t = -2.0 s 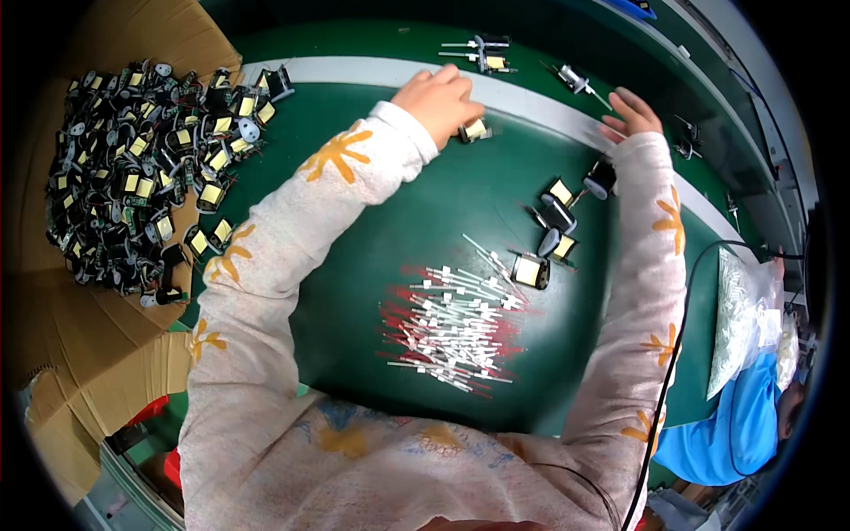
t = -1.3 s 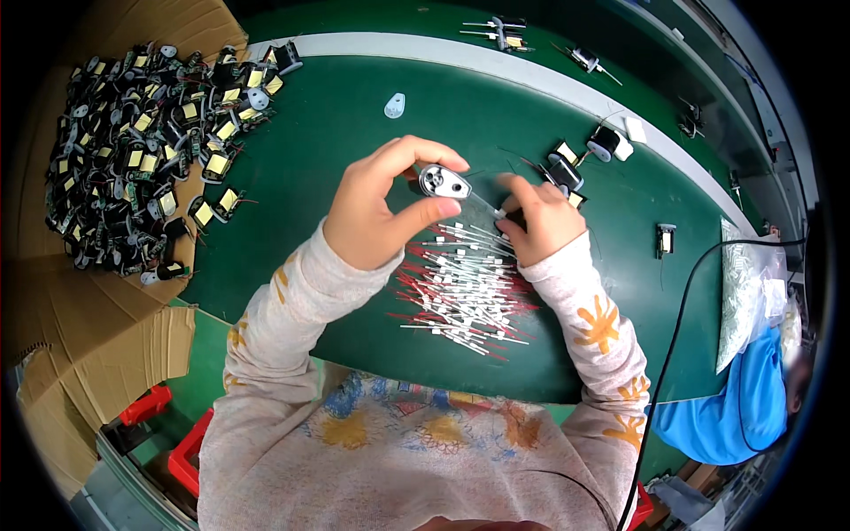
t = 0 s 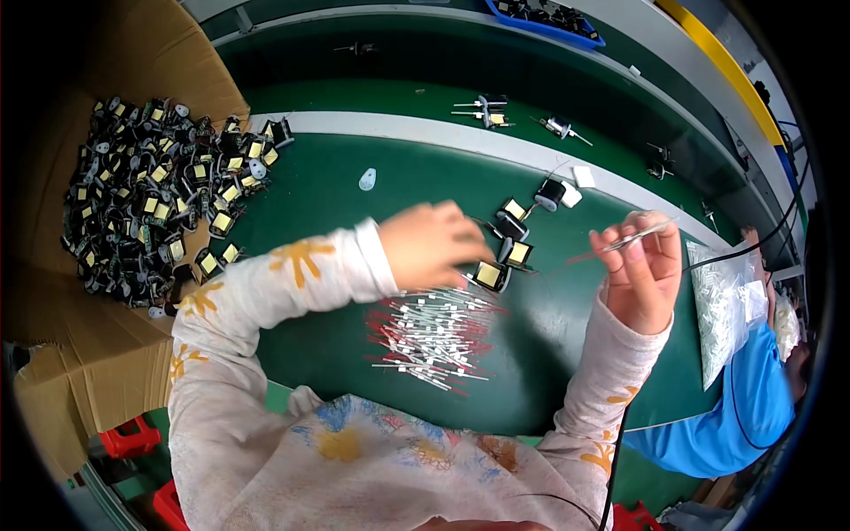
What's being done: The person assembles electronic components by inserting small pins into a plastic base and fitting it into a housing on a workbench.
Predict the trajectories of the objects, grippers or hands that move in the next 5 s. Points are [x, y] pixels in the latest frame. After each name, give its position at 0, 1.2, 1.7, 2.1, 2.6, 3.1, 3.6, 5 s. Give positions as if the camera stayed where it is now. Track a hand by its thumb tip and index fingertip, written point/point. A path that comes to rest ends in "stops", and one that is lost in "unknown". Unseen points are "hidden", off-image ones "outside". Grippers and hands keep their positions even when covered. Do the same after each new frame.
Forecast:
black component with grey cap: [490, 275] [427, 274] [423, 303] [425, 305] [431, 308] [426, 304] [424, 303] [413, 314]
white pin with red wires: [624, 240] [521, 306] [510, 311] [500, 335] [490, 345] [483, 343] [472, 343] [446, 329]
left hand: [460, 283]/[489, 258] [428, 291]/[438, 256] [431, 331]/[436, 287] [431, 344]/[439, 297] [441, 346]/[438, 300] [437, 341]/[436, 293] [436, 345]/[429, 290] [432, 336]/[411, 319]
right hand: [626, 244]/[635, 221] [520, 309]/[515, 272] [509, 308]/[528, 284] [481, 346]/[506, 322] [483, 345]/[502, 321] [482, 342]/[499, 319] [476, 349]/[496, 324] [470, 345]/[451, 308]

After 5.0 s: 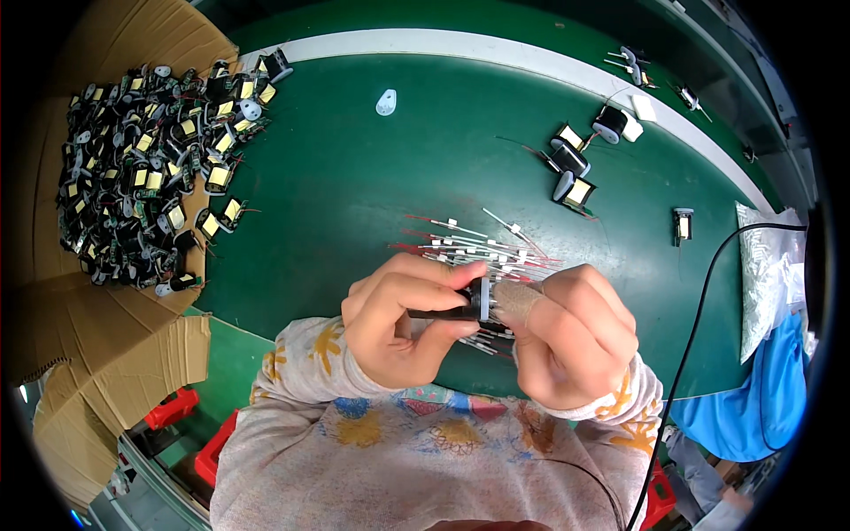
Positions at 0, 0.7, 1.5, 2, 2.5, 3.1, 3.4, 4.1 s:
black component with grey cap: [458, 301] [509, 112] [560, 147] [559, 153] [475, 11] stops
black component with grey cap: [568, 138] [568, 138] [568, 138] [568, 138] [568, 138] [491, 138] [442, 193] [468, 314]
white pin with red wires: [497, 303] [549, 128] [586, 186] [575, 172] [501, 3] stops
white pin with red wires: hidden hidden hidden hidden hidden hidden [517, 203] [525, 260]
left hand: [480, 316]/[454, 297] [522, 122]/[514, 108] [557, 187]/[548, 163] [554, 171]/[553, 156] [535, 80]/[559, 71] [492, 118]/[503, 116] [453, 217]/[451, 168] [471, 362]/[491, 303]
right hand: [527, 327]/[509, 287] [562, 133]/[550, 120] [599, 201]/[601, 171] [583, 190]/[583, 164] [672, 207]/[677, 178] [524, 236]/[522, 217] [539, 218]/[530, 188] [517, 270]/[513, 250]

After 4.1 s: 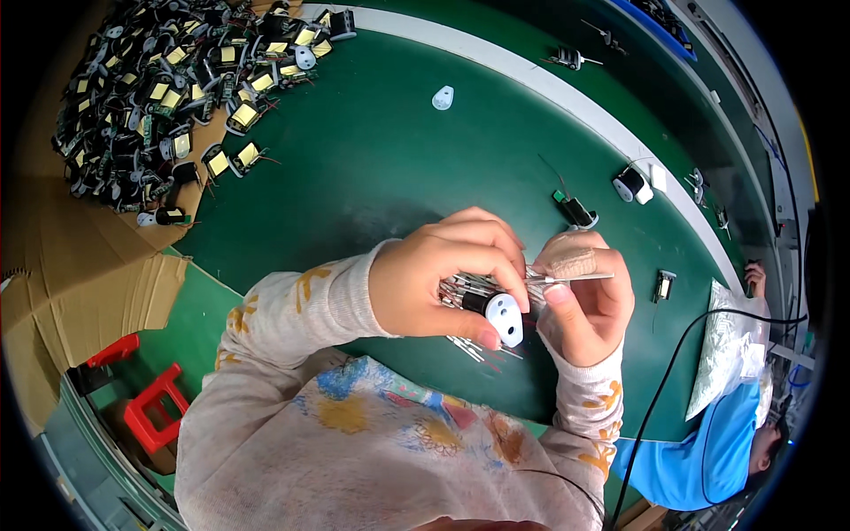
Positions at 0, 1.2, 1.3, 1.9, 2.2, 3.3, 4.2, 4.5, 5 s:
black component with grey cap: [495, 316] [513, 288] [513, 287] [518, 283] [517, 281] [508, 289] [530, 285] [580, 225] [546, 43]
white pin with red wires: [558, 279] [599, 306] [595, 308] [585, 310] [577, 310] hidden hidden [641, 244] [573, 57]
left hand: [491, 360]/[519, 310] [494, 324]/[506, 274] [494, 322]/[506, 273] [498, 304]/[507, 269] [498, 303]/[507, 267] [494, 322]/[478, 286] [515, 308]/[501, 278] [557, 247]/[545, 220] [559, 77]/[570, 57]
right hand: [547, 285]/[552, 267] [545, 343]/[576, 325] [542, 343]/[573, 326] [542, 339]/[563, 332] [538, 338]/[557, 334] [538, 339]/[540, 310] [541, 310]/[549, 292] [594, 245]/[585, 226] [655, 261]/[672, 233]

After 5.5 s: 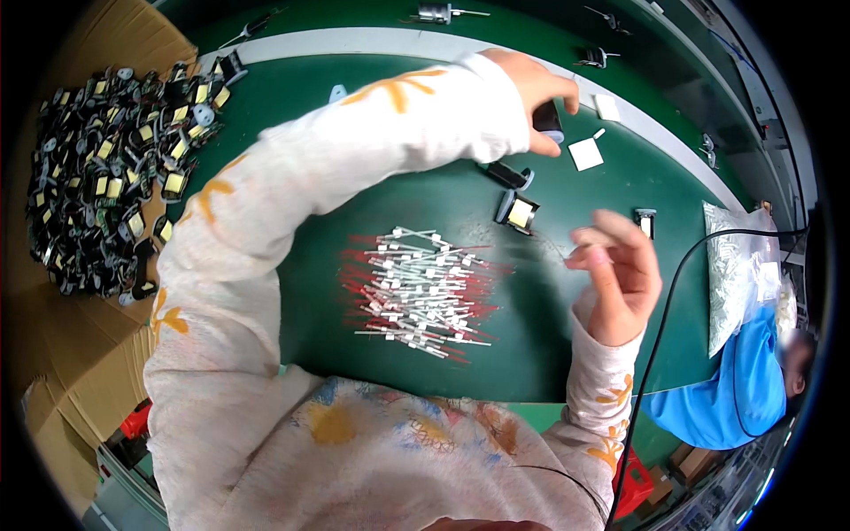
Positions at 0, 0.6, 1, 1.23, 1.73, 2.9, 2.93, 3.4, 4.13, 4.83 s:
black component with grey cap: [547, 122] [391, 264] [396, 253] [399, 244] [381, 279] [403, 306] [407, 303] [389, 334] [400, 298] [399, 301]
white pin with red wires: hidden [433, 229] [539, 218] [510, 196] [425, 250] [448, 250] [449, 250] [449, 288] [516, 291] [465, 350]
left hand: [547, 146]/[562, 110] [390, 241]/[397, 209] [415, 292]/[420, 263] [406, 266]/[383, 235] [386, 324]/[408, 264] [410, 342]/[435, 298] [420, 336]/[435, 288] [379, 348]/[427, 318] [413, 334]/[427, 277] [418, 321]/[399, 277]
right hand: [587, 252]/[592, 215] [470, 249]/[458, 237] [546, 225]/[538, 203] [520, 223]/[522, 177] [437, 266]/[428, 219] [444, 274]/[434, 235] [442, 269]/[438, 230] [434, 303]/[430, 276] [498, 299]/[521, 282] [452, 348]/[463, 340]

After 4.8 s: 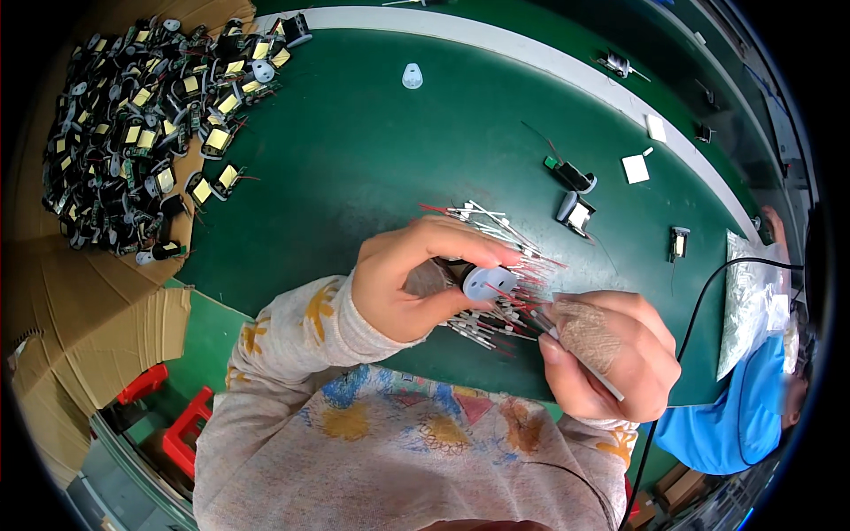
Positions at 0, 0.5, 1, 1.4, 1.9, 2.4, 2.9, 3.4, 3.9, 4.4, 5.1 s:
black component with grey cap: [483, 281] [487, 282] [484, 278] [480, 278] [483, 279] [473, 271] [471, 280] [524, 115] [534, 24] stops
black component with grey cap: [571, 175] [571, 175] [571, 175] [571, 175] [571, 175] [571, 175] [571, 175] [571, 175] [561, 136] [547, 96] [439, 187]
white pin with red wires: [554, 333] [558, 323] [545, 316] [536, 314] [520, 301] [515, 275] [553, 177] [570, 122] hidden hidden [532, 31]
left hand: [492, 305]/[489, 256] [490, 294]/[484, 260] [485, 294]/[483, 255] [481, 294]/[484, 254] [483, 291]/[481, 248] [478, 290]/[467, 265] [482, 292]/[466, 271] [527, 128]/[520, 109] [575, 163]/[584, 135] [565, 134]/[569, 110] [444, 211]/[460, 164]
right hand: [535, 332]/[561, 321] [538, 331]/[554, 313] [545, 357]/[554, 327] [541, 346]/[544, 334] [525, 341]/[526, 320] [537, 319]/[529, 283] [522, 299]/[514, 275] [615, 172]/[618, 132] [639, 224]/[646, 197] [526, 255]/[518, 242] [582, 226]/[600, 182]

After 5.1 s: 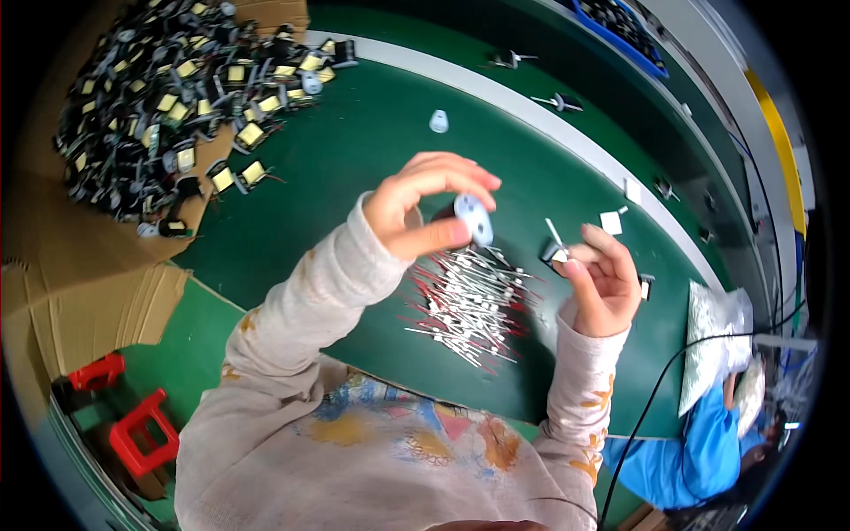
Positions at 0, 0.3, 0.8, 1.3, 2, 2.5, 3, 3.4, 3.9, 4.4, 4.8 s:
black component with grey cap: [467, 219] [492, 298] [495, 315] [492, 320] [501, 311] [497, 306] [498, 303] [494, 301] stops
white pin with red wires: [559, 246] [522, 276] [558, 270] [596, 294] [578, 326] [568, 333] [551, 342] [542, 342] [546, 333] [538, 335] [534, 333]
left hand: [471, 238]/[484, 204] [490, 335]/[511, 290] [495, 348]/[510, 310] [491, 351]/[512, 316] [499, 332]/[507, 289] [495, 325]/[506, 289] [501, 318]/[505, 285] [498, 317]/[496, 280] [497, 312]/[496, 283] stops
right hand: [567, 263]/[584, 230] [529, 298]/[536, 249] [546, 280]/[558, 243] [591, 300]/[605, 289] [566, 329]/[593, 318] [556, 337]/[584, 323] [535, 351]/[570, 343] [537, 352]/[561, 337] [545, 345]/[565, 332] [533, 343]/[566, 337] [532, 345]/[562, 337]

